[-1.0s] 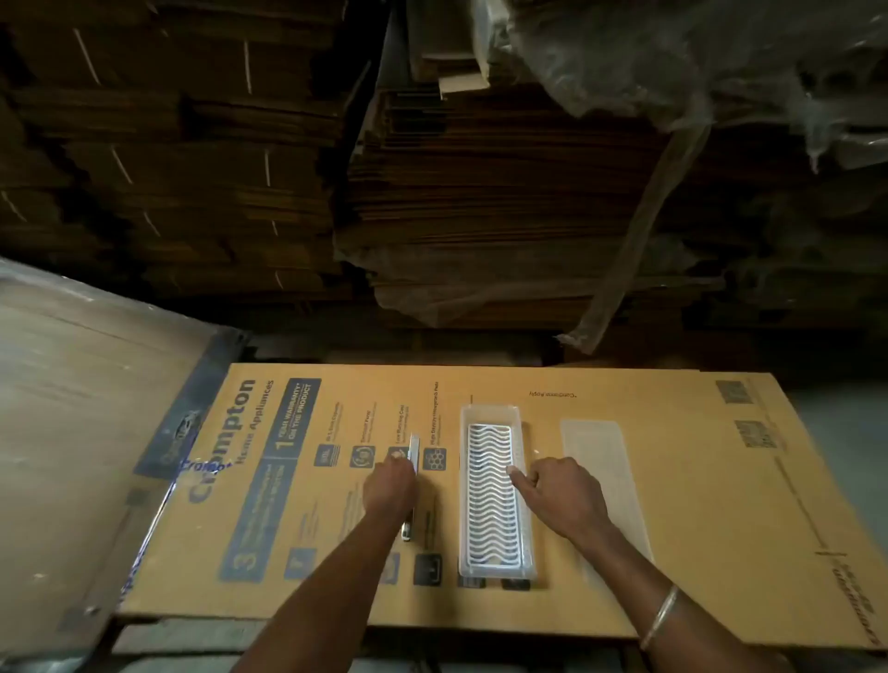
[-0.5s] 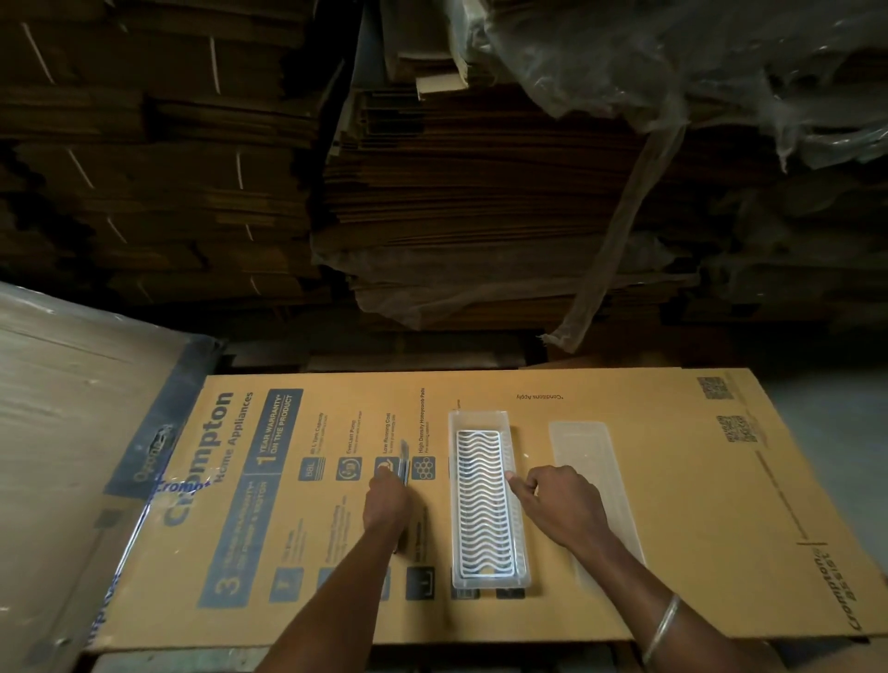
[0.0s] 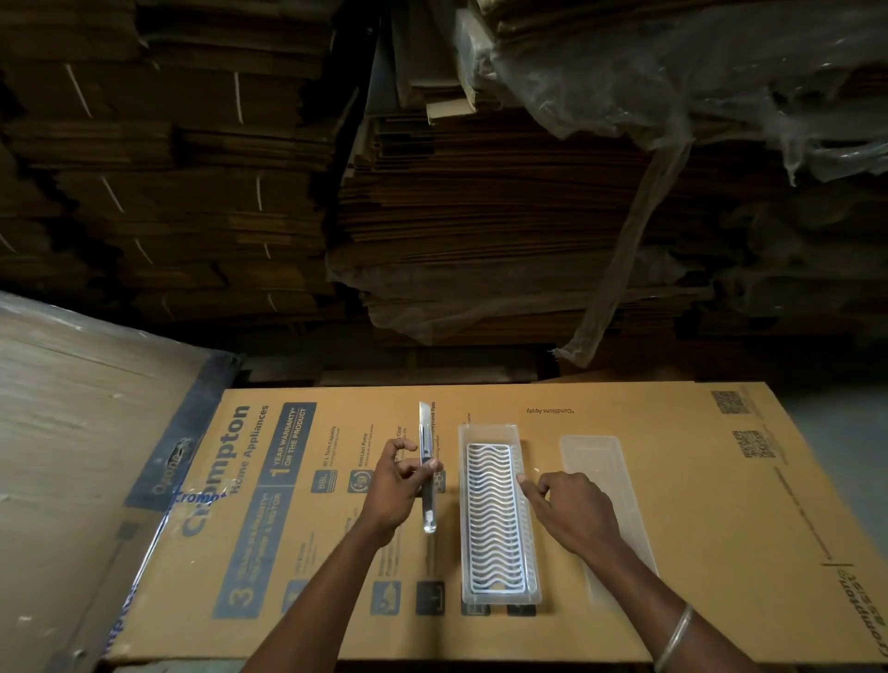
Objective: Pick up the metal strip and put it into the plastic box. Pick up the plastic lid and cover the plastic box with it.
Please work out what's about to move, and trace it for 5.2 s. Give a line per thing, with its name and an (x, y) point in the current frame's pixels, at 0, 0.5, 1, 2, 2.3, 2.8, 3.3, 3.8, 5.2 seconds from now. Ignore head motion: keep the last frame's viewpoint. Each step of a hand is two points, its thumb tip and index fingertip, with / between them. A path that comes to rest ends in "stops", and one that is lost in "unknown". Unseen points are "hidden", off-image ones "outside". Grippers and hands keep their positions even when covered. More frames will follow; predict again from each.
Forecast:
slim metal strip (utility knife): (427, 468) (427, 463) (432, 459) (496, 507) (495, 509) (495, 516) (495, 513) hidden hidden
translucent plastic lid: (610, 515) (610, 515) (610, 515) (610, 515) (610, 515) (609, 512) (568, 483) (497, 507) (497, 509)
left hand: (433, 464)/(418, 455) (424, 450)/(434, 452) (441, 469)/(434, 429) (482, 500)/(498, 498) (490, 520)/(494, 500) (485, 509)/(497, 505) (460, 499)/(455, 504) (451, 557)/(458, 555) (476, 588)/(472, 488)
right hand: (522, 473)/(543, 500) (517, 467)/(538, 499) (521, 462)/(538, 491) (592, 513)/(606, 531) (587, 519)/(610, 517) (573, 541)/(614, 509) (529, 506)/(577, 460) (462, 529)/(507, 470) (505, 503)/(512, 420)

